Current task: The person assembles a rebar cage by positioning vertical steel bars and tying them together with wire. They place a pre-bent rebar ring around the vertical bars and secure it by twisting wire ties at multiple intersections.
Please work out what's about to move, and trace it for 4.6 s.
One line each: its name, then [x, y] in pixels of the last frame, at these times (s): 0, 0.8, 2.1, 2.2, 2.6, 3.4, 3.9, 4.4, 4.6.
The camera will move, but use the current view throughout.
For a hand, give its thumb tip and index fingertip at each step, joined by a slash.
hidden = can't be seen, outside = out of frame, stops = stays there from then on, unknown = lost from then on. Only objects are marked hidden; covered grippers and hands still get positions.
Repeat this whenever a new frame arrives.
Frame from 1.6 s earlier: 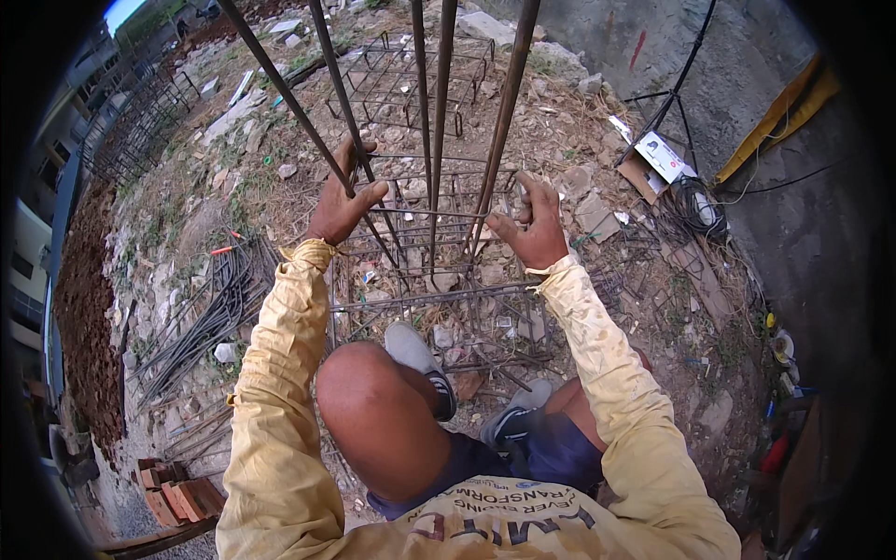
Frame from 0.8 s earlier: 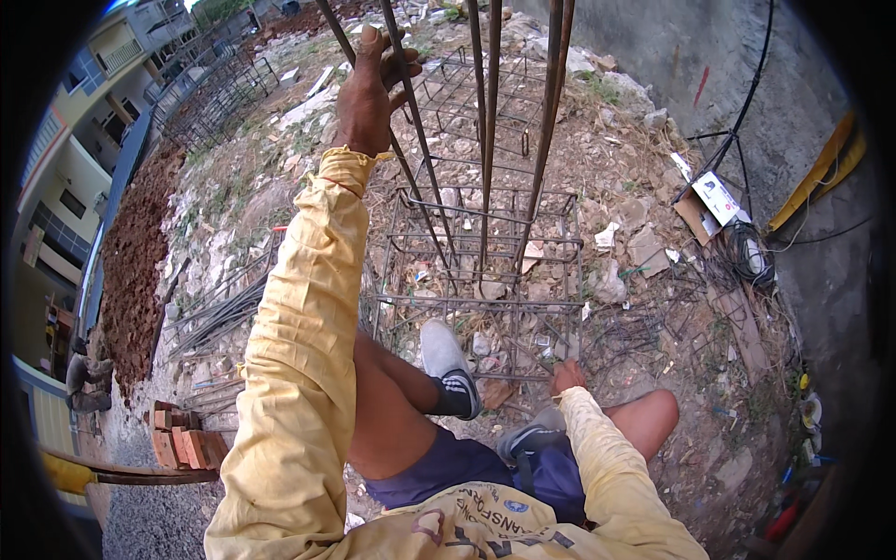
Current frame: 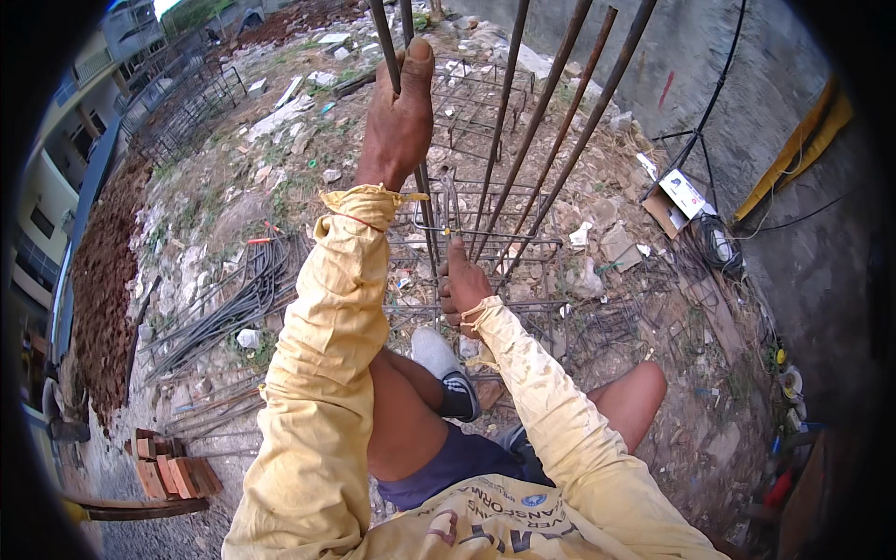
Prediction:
rectangular rebar ring: [469, 224] [469, 224] [469, 224] [469, 224] [469, 224] [472, 232] [463, 231] [475, 234] [491, 238]
long-handled steel pincers: [452, 213] [436, 184] [496, 237] [489, 231] [443, 208] [457, 239] [444, 241] [465, 238] [487, 252]
left hand: [413, 58]/[412, 64] [400, 52]/[410, 67] [404, 45]/[426, 53] [383, 70]/[411, 73] [337, 84]/[392, 76] [380, 177]/[388, 196] [368, 193]/[373, 212] [400, 193]/[409, 231] [420, 195]/[422, 231]
right hand: [456, 229]/[447, 264] [439, 239]/[436, 262] [491, 255]/[486, 274] [490, 261]/[480, 278] [429, 265]/[442, 262] [453, 256]/[448, 282] [444, 280]/[446, 281] [469, 271]/[475, 285] [475, 271]/[478, 286]

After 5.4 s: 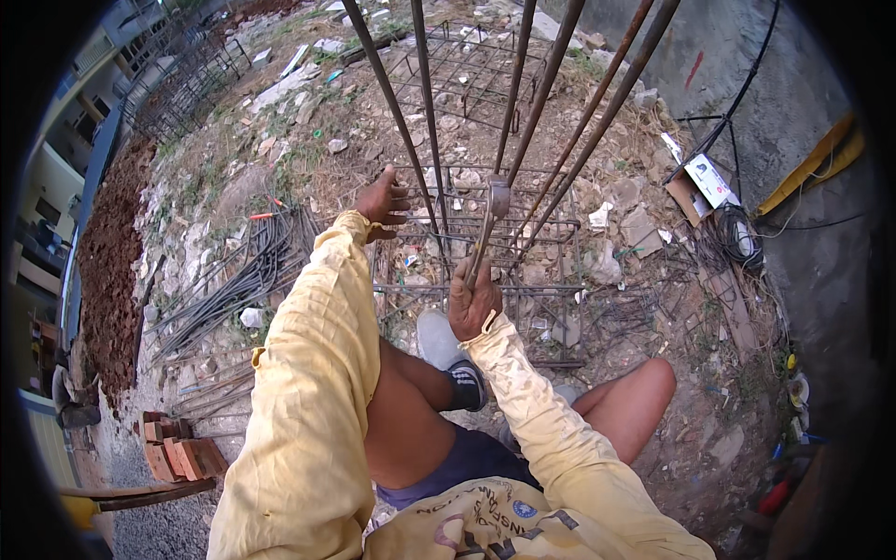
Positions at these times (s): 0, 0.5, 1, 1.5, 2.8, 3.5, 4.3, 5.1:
rectangular rebar ring: [483, 216] [480, 212] [469, 210] [488, 215] [500, 228] [498, 225] [503, 233] [504, 237]
long-handled steel pincers: [486, 231] [476, 233] [479, 215] [460, 243] [484, 231] [442, 248] [440, 258] [471, 241]
left hand: [392, 165]/[407, 196] [393, 161]/[411, 183] [388, 166]/[404, 186] [408, 165]/[420, 186] [409, 179]/[418, 221] [415, 185]/[427, 227] [409, 185]/[423, 225] [408, 186]/[410, 226]
right hand: [449, 275]/[461, 266] [467, 255]/[477, 266] [463, 242]/[468, 257] [448, 265]/[461, 282] [478, 276]/[484, 287] [437, 291]/[445, 297] [441, 300]/[451, 299] [470, 282]/[478, 289]

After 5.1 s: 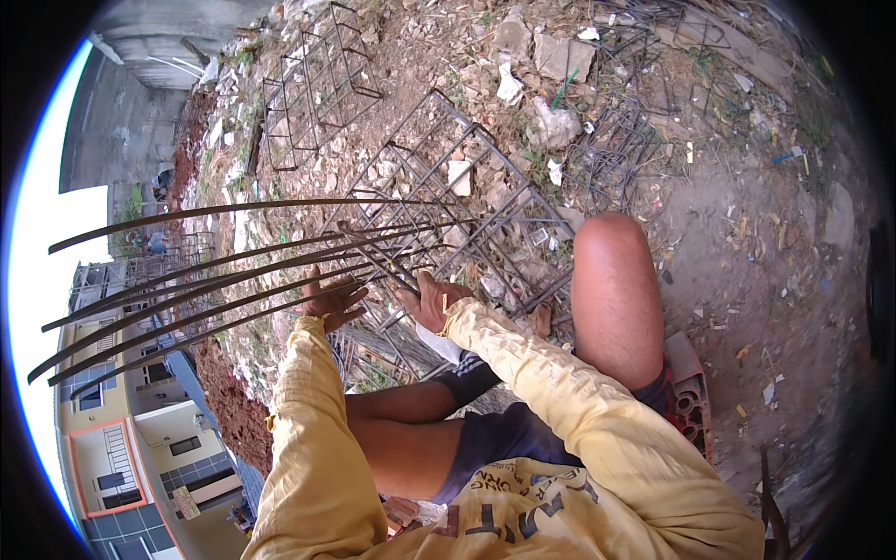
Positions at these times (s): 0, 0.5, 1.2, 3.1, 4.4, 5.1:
rectangular rebar ring: [409, 224] [409, 219] [416, 208] [418, 216] [393, 236] [401, 223]
long-handled steel pincers: [381, 260] [406, 295] [437, 240] hidden [488, 268] hidden
thin tie wire: hidden hidden hidden hidden [484, 256] [432, 234]
left hand: [314, 265]/[354, 278] [349, 266]/[361, 276] [361, 259]/[367, 267] [387, 274]/[392, 271] [477, 264]/[490, 262] [429, 238]/[419, 232]
right hand: [407, 294]/[428, 284] [437, 336]/[455, 322] [437, 278]/[467, 272] [563, 275]/[580, 265] [501, 286]/[505, 286] [470, 197]/[478, 197]

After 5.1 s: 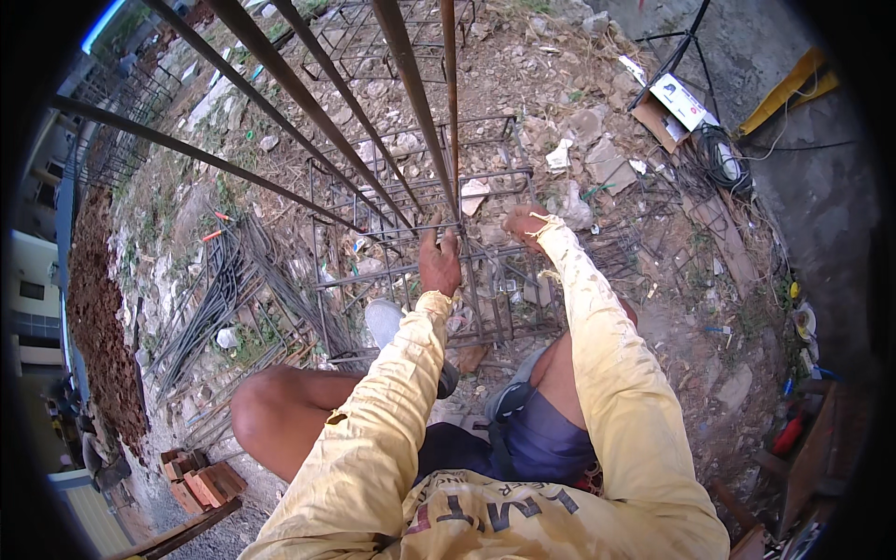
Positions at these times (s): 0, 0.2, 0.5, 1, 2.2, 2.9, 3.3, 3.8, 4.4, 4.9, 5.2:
long-handled steel pincers: hidden hidden hidden hidden hidden hidden [547, 275] [519, 272] [529, 256] [501, 271] [506, 267]
thin tie wire: [449, 230] [452, 232] [460, 236] [470, 225] [460, 222] [457, 232] [465, 244] [464, 233] [463, 239] [476, 238] [482, 241]
left hand: [447, 231]/[436, 219] [448, 235]/[446, 231] [460, 256]/[457, 243] [467, 223]/[472, 217] [457, 223]/[445, 209] [454, 220]/[451, 225] [460, 223]/[457, 224] [463, 220]/[466, 234] [457, 232]/[460, 234] [475, 244]/[473, 233] [483, 249]/[478, 236]
right hand: [505, 222]/[508, 226] [500, 208]/[505, 212] [482, 211]/[477, 212] [478, 229]/[471, 226] [469, 230]/[464, 227] [468, 241]/[462, 232] [471, 250]/[469, 250] [505, 282]/[518, 273] [517, 282]/[521, 268] [519, 305]/[506, 285] [524, 290]/[509, 275]

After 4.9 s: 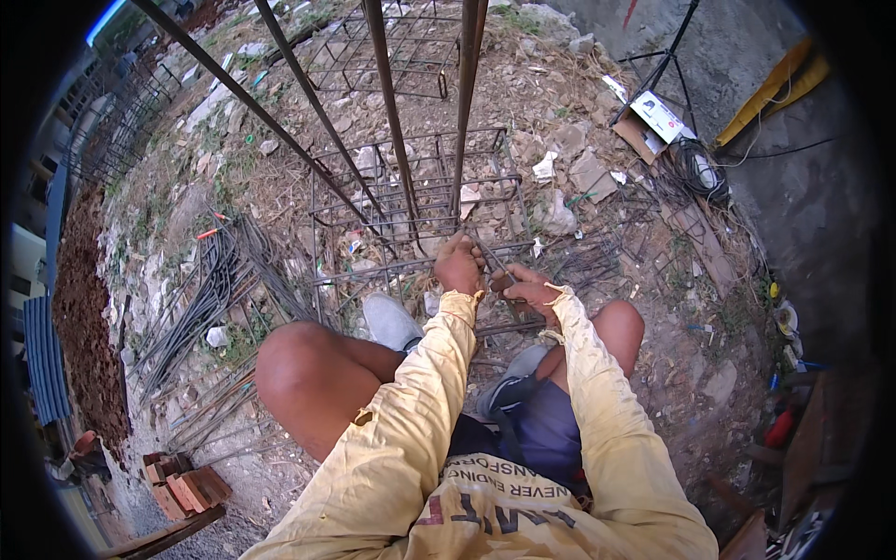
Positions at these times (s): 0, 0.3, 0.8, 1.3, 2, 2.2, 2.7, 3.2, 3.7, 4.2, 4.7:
long-handled steel pincers: [493, 260] [497, 256] [497, 257] [512, 238] [531, 247] [526, 247] [515, 244] [486, 264] [507, 264] [504, 274] [511, 273]
thin tie wire: [468, 235] [473, 237] [475, 242] [482, 232] [501, 228] [508, 231] [475, 239] [467, 234] [479, 236] [477, 242] [488, 233]
left hand: [466, 240]/[464, 230] [474, 244]/[469, 234] [476, 244]/[471, 234] [483, 239]/[482, 231] [502, 231]/[504, 224] [509, 234]/[513, 231] [480, 245]/[487, 247] [464, 239]/[475, 246] [482, 237]/[485, 246] [479, 239]/[481, 255] [493, 229]/[498, 244]
right hand: [509, 294]/[496, 278] [513, 280]/[499, 268] [503, 278]/[509, 260] [537, 253]/[527, 217] [527, 259]/[525, 232] [520, 273]/[516, 253] [519, 258]/[531, 266] [500, 273]/[506, 297] [511, 280]/[526, 265] [516, 264]/[513, 285] [512, 274]/[522, 269]

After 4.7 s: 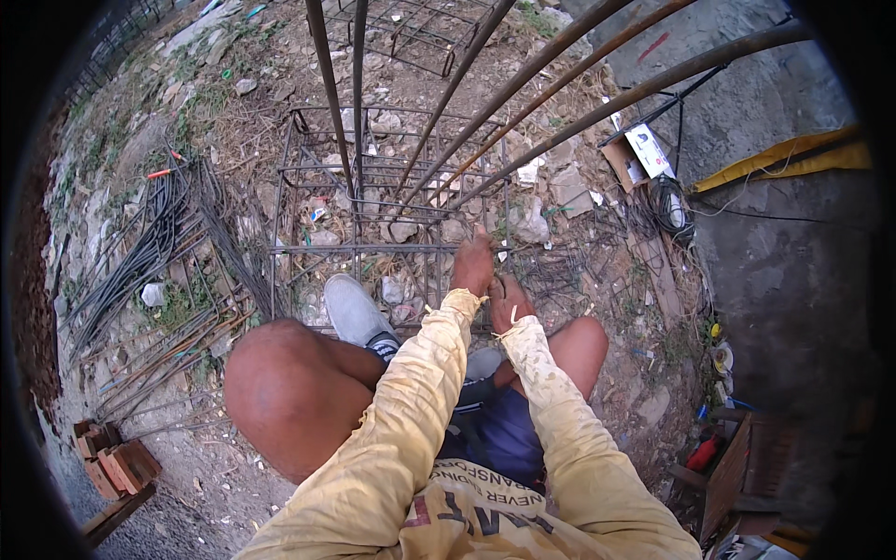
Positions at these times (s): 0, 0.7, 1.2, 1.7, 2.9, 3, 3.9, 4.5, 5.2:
long-handled steel pincers: [494, 280] [494, 273] [496, 269] [499, 278] [501, 272] [494, 275] [493, 279] [478, 286] [488, 333]
thin tie wire: [477, 234] [483, 235] [479, 232] [482, 238] [487, 234] [479, 236] [479, 230] [466, 246] [452, 246]
left hand: [486, 231]/[482, 246] [492, 237]/[488, 253] [487, 226]/[493, 245] [487, 229]/[499, 242] [491, 229]/[493, 247] [481, 232]/[484, 252] [476, 229]/[482, 232] [457, 253]/[469, 253] [447, 240]/[452, 236]
right hand: [494, 281]/[502, 276] [498, 279]/[499, 300] [521, 264]/[503, 301] [511, 272]/[499, 301] [506, 286]/[509, 287] [514, 274]/[495, 300] [504, 285]/[481, 302] [491, 315]/[483, 313] [501, 385]/[493, 374]

